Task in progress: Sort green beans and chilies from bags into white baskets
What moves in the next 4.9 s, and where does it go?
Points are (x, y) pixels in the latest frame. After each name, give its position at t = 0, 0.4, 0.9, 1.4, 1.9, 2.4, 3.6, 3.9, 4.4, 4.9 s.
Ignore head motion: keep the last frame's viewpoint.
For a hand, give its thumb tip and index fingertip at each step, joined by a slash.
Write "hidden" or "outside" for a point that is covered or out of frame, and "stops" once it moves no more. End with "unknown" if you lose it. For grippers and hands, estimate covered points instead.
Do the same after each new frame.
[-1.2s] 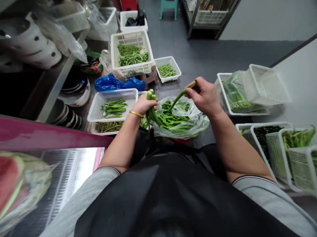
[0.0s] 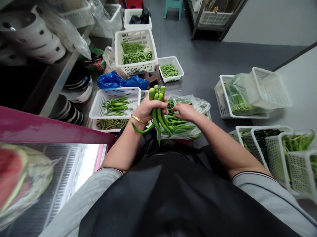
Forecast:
bunch of long green chilies: (157, 112) (154, 112) (167, 111) (159, 113) (160, 110) (164, 110) (163, 104) (154, 102) (166, 107) (158, 97)
left hand: (166, 104)/(166, 98) (163, 104)/(163, 101) (177, 107)/(175, 101) (170, 105)/(170, 99) (170, 104)/(168, 99) (174, 107)/(175, 101) (174, 101)/(170, 93) (164, 97)/(161, 90) (176, 100)/(172, 94) (167, 89)/(161, 85)
right hand: (174, 115)/(173, 113) (178, 114)/(177, 112) (180, 99)/(181, 103) (173, 107)/(176, 108) (180, 106)/(179, 106) (184, 103)/(184, 104) (179, 110)/(179, 111) (183, 117)/(183, 118) (176, 92)/(177, 93) (170, 105)/(169, 106)

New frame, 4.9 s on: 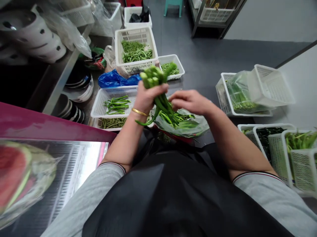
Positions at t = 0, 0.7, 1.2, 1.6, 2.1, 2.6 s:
bunch of long green chilies: (158, 94) (133, 91) (171, 104) (180, 102) (165, 103) (172, 111)
left hand: (168, 86)/(161, 81) (145, 82)/(138, 77) (181, 99)/(179, 90) (190, 98)/(188, 91) (170, 95)/(172, 95) (172, 101)/(179, 99)
right hand: (171, 103)/(169, 103) (175, 122)/(177, 120) (188, 101)/(191, 104) (192, 80)/(193, 85) (206, 70)/(205, 76) (188, 97)/(185, 92)

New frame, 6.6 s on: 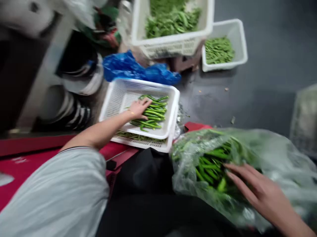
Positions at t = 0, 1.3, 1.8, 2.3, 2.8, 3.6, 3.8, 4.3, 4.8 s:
bunch of long green chilies: (153, 111) (138, 116) stops
bunch of long green chilies: hidden hidden outside (185, 221) hidden outside outside outside outside
right hand: (237, 187)/(228, 177) (239, 214)/(230, 205) unknown

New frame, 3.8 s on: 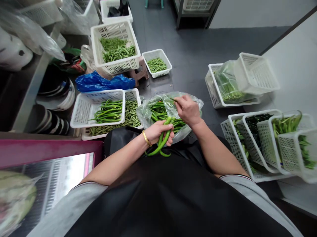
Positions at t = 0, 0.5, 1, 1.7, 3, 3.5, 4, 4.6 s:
bunch of long green chilies: (162, 138) (158, 114) (158, 113) (145, 113) (141, 111) (154, 105) (145, 107) (148, 117)
left hand: (175, 123)/(171, 126) (171, 110)/(171, 106) (166, 108)/(163, 109) (157, 110)/(151, 108) (154, 108)/(151, 106) (164, 103)/(164, 97) (154, 104)/(149, 100) (154, 123)/(151, 121)
right hand: (173, 104)/(172, 101) (173, 105)/(174, 108) (168, 99)/(170, 98) (170, 115)/(170, 114) (163, 125)/(163, 124) (165, 93)/(165, 96) (172, 127)/(172, 129) (176, 121)/(173, 118)

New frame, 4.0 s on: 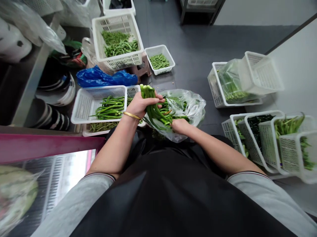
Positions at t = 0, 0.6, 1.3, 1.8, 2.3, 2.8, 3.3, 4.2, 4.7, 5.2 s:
bunch of long green chilies: (152, 103) (153, 114) (151, 107) (150, 102) (152, 105) (162, 107) (154, 104) (151, 105) (154, 106) (154, 106)
left hand: (162, 101)/(156, 96) (159, 120)/(156, 118) (164, 106)/(159, 105) (167, 100)/(158, 100) (166, 101)/(159, 98) (172, 107)/(169, 102) (163, 102)/(160, 94) (160, 103)/(157, 94) (163, 105)/(162, 96) (164, 101)/(161, 96)
right hand: (175, 126)/(175, 127) (180, 119)/(177, 116) (172, 110)/(173, 115) (168, 123)/(169, 121) (173, 120)/(173, 119) (171, 99)/(175, 102) (171, 115)/(175, 112) (177, 126)/(179, 123) (177, 102)/(174, 96) (156, 88)/(159, 91)

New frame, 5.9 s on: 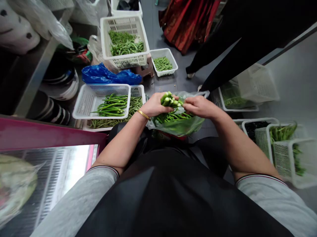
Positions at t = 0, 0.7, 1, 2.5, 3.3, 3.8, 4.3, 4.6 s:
bunch of long green chilies: (169, 104) (136, 93) (146, 102) (166, 105) (82, 44) (117, 100) (117, 97) (116, 92)
left hand: (174, 111)/(173, 101) (139, 84)/(135, 72) (154, 98)/(149, 87) (173, 100)/(168, 91) (55, 19)/(62, 17) (122, 95)/(120, 87) unknown
right hand: (180, 107)/(185, 111) (168, 124)/(167, 123) (182, 118)/(179, 118) (173, 88)/(177, 93) (173, 105)/(174, 107) (180, 111)/(178, 110) (183, 104)/(182, 102) (168, 109)/(169, 109)

